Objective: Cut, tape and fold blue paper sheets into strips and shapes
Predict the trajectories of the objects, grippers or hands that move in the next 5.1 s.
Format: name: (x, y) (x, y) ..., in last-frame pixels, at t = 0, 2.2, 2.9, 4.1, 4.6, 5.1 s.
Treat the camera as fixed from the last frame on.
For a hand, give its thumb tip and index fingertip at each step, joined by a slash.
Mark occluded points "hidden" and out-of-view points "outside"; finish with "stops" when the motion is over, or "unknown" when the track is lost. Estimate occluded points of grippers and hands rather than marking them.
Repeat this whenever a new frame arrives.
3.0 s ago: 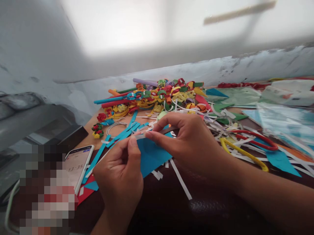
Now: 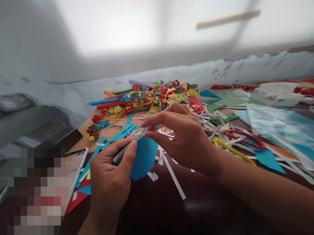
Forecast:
blue paper sheet: (143, 157) (157, 183) (153, 194) (157, 203) (170, 222) outside
right hand: (144, 132)/(140, 128) (143, 137)/(135, 136) (145, 147)/(138, 144) (145, 143)/(133, 141) unknown

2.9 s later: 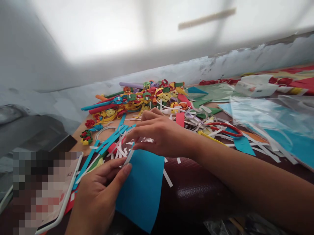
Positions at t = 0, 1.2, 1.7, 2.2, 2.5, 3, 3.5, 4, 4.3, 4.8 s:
blue paper sheet: (140, 186) (144, 193) (153, 207) (166, 225) (161, 233) (164, 208) (162, 212) (161, 207) outside (164, 200)
left hand: (137, 162)/(130, 160) (140, 163)/(137, 159) unknown

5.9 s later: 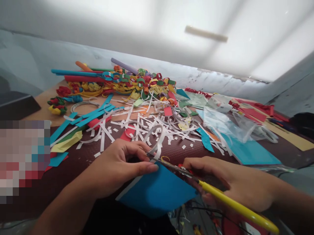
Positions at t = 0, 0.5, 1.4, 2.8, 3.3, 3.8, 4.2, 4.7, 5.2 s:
blue paper sheet: (157, 189) (155, 193) (149, 197) (148, 193) (154, 196) (148, 193) (148, 186) (147, 178) (163, 147)
scissors with red and yellow handles: (201, 185) (193, 189) (190, 185) (186, 185) (196, 159) (203, 138) (176, 137) (181, 144) (181, 144)
thin roll of white tape: (156, 141) (158, 142) (159, 145) (159, 145) (159, 145) (159, 145) (159, 145) (144, 120) (142, 121)
left hand: (158, 164)/(149, 170) (159, 171)/(155, 172) (157, 171)/(146, 173) (158, 168)/(151, 172) (157, 164)/(153, 166) (159, 165)/(150, 169) (158, 160)/(153, 166) (149, 148)/(144, 159) (140, 141)/(138, 142)
right hand: (200, 200)/(187, 186) (183, 208)/(183, 199) (176, 203)/(186, 197) (174, 210)/(178, 201) unknown

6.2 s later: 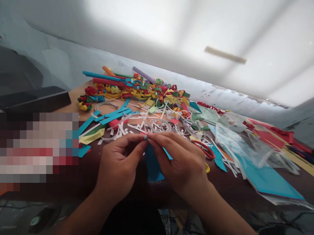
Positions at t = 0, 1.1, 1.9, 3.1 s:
blue paper sheet: (155, 161) (157, 177) (158, 182) (141, 162)
left hand: (153, 143)/(149, 138) (148, 143)/(152, 146) (149, 144)/(154, 146) (117, 142)/(118, 141)
right hand: (153, 141)/(145, 136) (151, 143)/(146, 144) (153, 144)/(148, 148) (222, 130)/(224, 139)

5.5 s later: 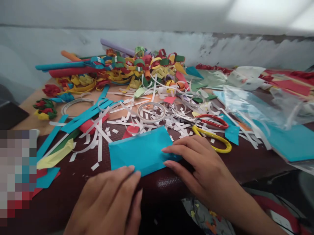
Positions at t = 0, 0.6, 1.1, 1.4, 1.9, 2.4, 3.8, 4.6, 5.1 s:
blue paper sheet: (141, 152) (144, 155) (143, 156) (147, 155) (143, 153) (142, 153) (140, 149) (143, 148) (143, 148)
left hand: (131, 190)/(140, 172) (131, 175)/(128, 185) unknown
right hand: (168, 159)/(163, 156) (160, 164)/(168, 172) (174, 162)/(165, 157) (141, 215)/(131, 187) (152, 170)/(150, 171) (154, 157)/(162, 164) (159, 148)/(166, 150) (153, 150)/(160, 153) (161, 147)/(166, 152)

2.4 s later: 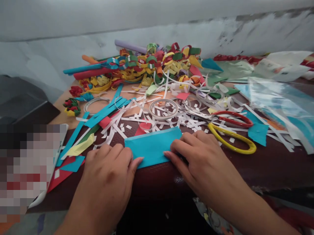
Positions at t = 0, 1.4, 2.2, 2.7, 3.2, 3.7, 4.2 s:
blue paper sheet: (154, 148) (152, 143) (154, 143) (155, 143) (157, 141) (152, 142) (152, 142)
left hand: (135, 158)/(132, 173) (126, 157)/(130, 156) (142, 149)/(140, 161) (138, 152)/(136, 164) (138, 163)/(150, 150) (143, 189)/(155, 161) (135, 169)/(149, 158)
right hand: (166, 151)/(173, 159) (171, 144)/(178, 146) (164, 145)/(172, 148) (172, 142)/(178, 147) (179, 144)/(176, 141) (165, 178)/(163, 152) (170, 161)/(172, 148)

